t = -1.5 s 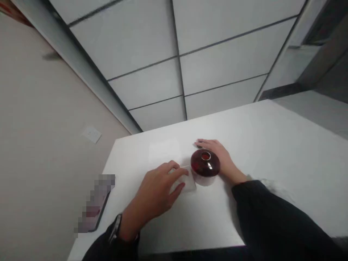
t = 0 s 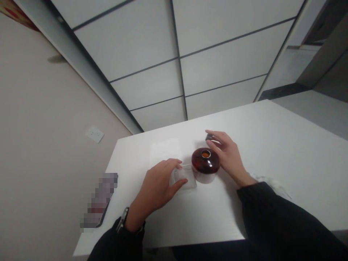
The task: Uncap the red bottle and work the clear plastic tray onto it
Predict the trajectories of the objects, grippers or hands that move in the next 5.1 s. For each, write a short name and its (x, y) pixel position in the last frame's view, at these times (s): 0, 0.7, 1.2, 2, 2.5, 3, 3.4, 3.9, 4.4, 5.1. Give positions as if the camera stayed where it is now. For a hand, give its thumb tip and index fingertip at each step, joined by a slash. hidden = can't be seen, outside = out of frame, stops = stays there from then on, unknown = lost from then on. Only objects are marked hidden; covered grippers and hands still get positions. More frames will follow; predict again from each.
dark red round bottle: (205, 165) (204, 166) (203, 164) (205, 165) (206, 168) (206, 170) stops
small black bottle cap: (210, 138) (205, 154) (204, 155) (206, 157) (207, 159) (207, 160) stops
clear square plastic container: (175, 180) (164, 181) (164, 180) (164, 180) (164, 180) (164, 180) (160, 185) stops
left hand: (185, 179)/(181, 170) (178, 196)/(174, 159) (177, 200)/(179, 155) (178, 197)/(178, 157) (178, 197)/(179, 159) (178, 194)/(178, 157) (171, 203)/(167, 170) (167, 194)/(163, 176) (167, 193)/(163, 171) (168, 195)/(165, 175)
right hand: (208, 141)/(204, 133) (204, 159)/(202, 155) (204, 159)/(202, 155) (199, 161)/(203, 149) (204, 159)/(198, 160) (205, 162)/(199, 160) stops

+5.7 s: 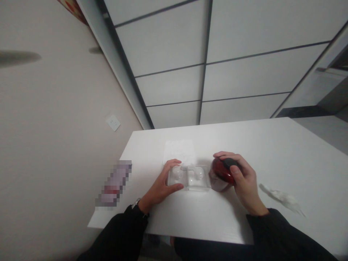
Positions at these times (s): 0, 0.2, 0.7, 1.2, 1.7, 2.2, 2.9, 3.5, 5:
white pump dispenser head: (177, 172) (176, 172) (177, 172) (173, 170) (166, 164) (169, 159) (167, 148) stops
left hand: (185, 187)/(180, 167) (185, 186)/(180, 167) (184, 186)/(180, 167) (177, 176)/(179, 166) (169, 170)/(169, 158) (171, 164)/(170, 153) (169, 143)/(166, 141) (172, 144)/(170, 140) (170, 144)/(170, 140)

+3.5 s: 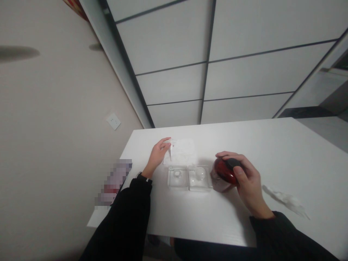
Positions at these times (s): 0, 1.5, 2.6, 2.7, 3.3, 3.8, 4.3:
left hand: (173, 144)/(171, 140) (170, 143)/(171, 139) (207, 186)/(209, 166) (206, 190)/(205, 166) (205, 189)/(200, 171) (204, 190)/(200, 168) (205, 189)/(197, 169)

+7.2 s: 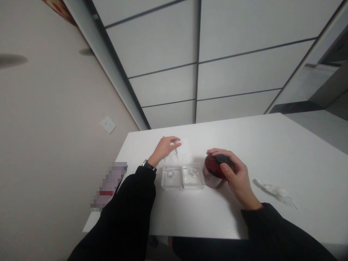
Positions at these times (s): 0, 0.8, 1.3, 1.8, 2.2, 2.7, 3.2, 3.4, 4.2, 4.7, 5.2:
dark red round bottle: (216, 170) (217, 173) (215, 175) (219, 178) (219, 176) (218, 176) (218, 176) (218, 175) (225, 179) (214, 215) (199, 216)
small black bottle cap: (222, 159) (222, 160) (220, 163) (220, 163) (220, 163) (219, 163) (208, 133) (201, 141) (206, 146) stops
clear square plastic container: (172, 178) (172, 178) (172, 178) (172, 178) (172, 178) (172, 178) (172, 178) (172, 178) (172, 178) (169, 181) (162, 191)
left hand: (181, 144)/(181, 142) (184, 192)/(189, 164) (183, 195)/(189, 167) (224, 170)/(238, 168) (226, 170)/(226, 167) (209, 163)/(214, 158) (210, 141)/(213, 134) (200, 146)/(205, 143) (200, 141)/(205, 132) (169, 192)/(163, 166) (160, 205)/(154, 176)
right hand: (219, 162)/(213, 157) (218, 164)/(212, 156) (216, 168)/(209, 159) (208, 182)/(209, 157) (205, 178)/(209, 162) (206, 180)/(209, 160) (207, 179)/(209, 160) (207, 180)/(209, 159) (213, 184)/(214, 163) (209, 238)/(205, 194) (190, 252)/(191, 196)

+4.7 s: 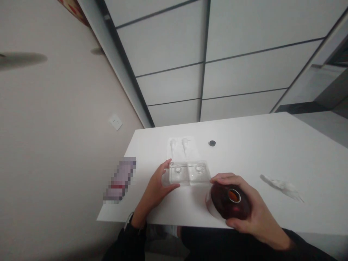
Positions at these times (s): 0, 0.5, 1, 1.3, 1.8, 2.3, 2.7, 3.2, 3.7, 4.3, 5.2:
dark red round bottle: (227, 202) (212, 204) (212, 206) stops
clear square plastic container: (178, 175) (172, 182) (181, 193) (184, 194) (187, 194) (189, 193) stops
left hand: (178, 185)/(172, 161) (171, 196)/(164, 169) (179, 214)/(176, 169) (182, 215)/(183, 174) (180, 207)/(188, 174) (179, 203)/(195, 173) (175, 205)/(200, 173) (175, 204)/(202, 171) (177, 203)/(205, 173) (178, 203)/(207, 173) (182, 203)/(201, 176)
right hand: (223, 222)/(217, 184) (204, 236)/(204, 186) (205, 239)/(203, 183) (207, 239)/(207, 178) (205, 238)/(207, 174) stops

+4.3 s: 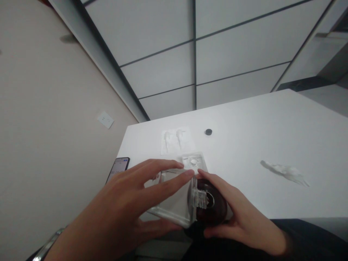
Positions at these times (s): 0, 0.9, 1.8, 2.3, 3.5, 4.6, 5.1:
left hand: (166, 206)/(195, 172) (171, 207)/(188, 176) (177, 212)/(190, 176) (177, 211)/(190, 176) (173, 213)/(191, 175) stops

